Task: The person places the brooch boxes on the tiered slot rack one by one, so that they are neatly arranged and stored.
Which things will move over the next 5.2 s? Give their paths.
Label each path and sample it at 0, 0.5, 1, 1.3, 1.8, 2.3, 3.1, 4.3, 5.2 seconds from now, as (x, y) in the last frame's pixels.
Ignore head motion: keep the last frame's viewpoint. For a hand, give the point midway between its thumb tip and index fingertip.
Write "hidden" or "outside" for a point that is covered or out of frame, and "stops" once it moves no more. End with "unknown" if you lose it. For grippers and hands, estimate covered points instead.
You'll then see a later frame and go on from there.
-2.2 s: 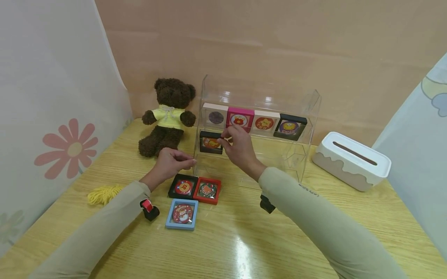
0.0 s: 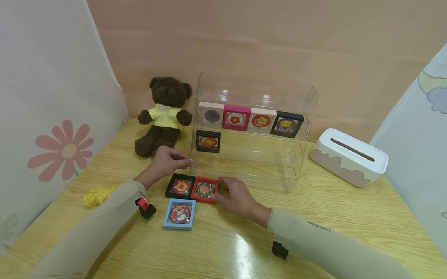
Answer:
red brooch box: (205, 190) (208, 192) (211, 193) (214, 193) (217, 191) (225, 172) (236, 141) (233, 145) (233, 146)
right hand: (217, 189) (218, 190) (220, 193) (223, 192) (227, 187) (237, 169) (250, 138) (245, 143) (238, 158)

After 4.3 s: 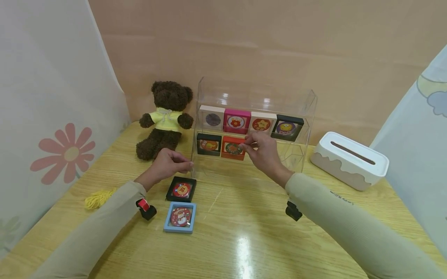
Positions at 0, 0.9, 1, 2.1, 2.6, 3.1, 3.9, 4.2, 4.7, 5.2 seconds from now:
light blue brooch box: (181, 218) (181, 218) (181, 218) (181, 218) (180, 218) (180, 217) (187, 229) (195, 229) (208, 224) (236, 200)
right hand: (245, 146) (239, 161) (233, 172) (197, 212) (194, 214) (191, 216) (198, 230) (206, 229) (223, 220) (251, 199)

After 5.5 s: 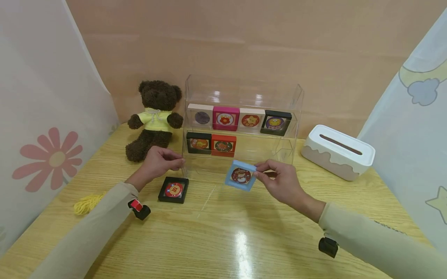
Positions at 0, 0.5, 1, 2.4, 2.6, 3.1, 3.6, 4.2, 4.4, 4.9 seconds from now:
light blue brooch box: (241, 176) (254, 150) (256, 142) (247, 148) stops
right hand: (260, 175) (273, 149) (275, 139) (263, 145) (261, 144) (233, 173) (202, 195) (188, 190) (187, 189) (183, 191)

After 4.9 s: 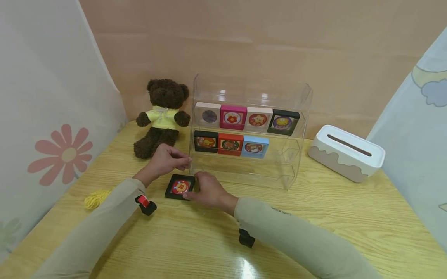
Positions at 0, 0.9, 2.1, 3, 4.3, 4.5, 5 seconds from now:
black brooch box with red and yellow badge: (180, 187) (187, 198) (223, 208) (268, 185) (289, 141) (289, 137) (289, 136)
right hand: (190, 188) (195, 199) (232, 204) (282, 183) (309, 137) (310, 133) (307, 132)

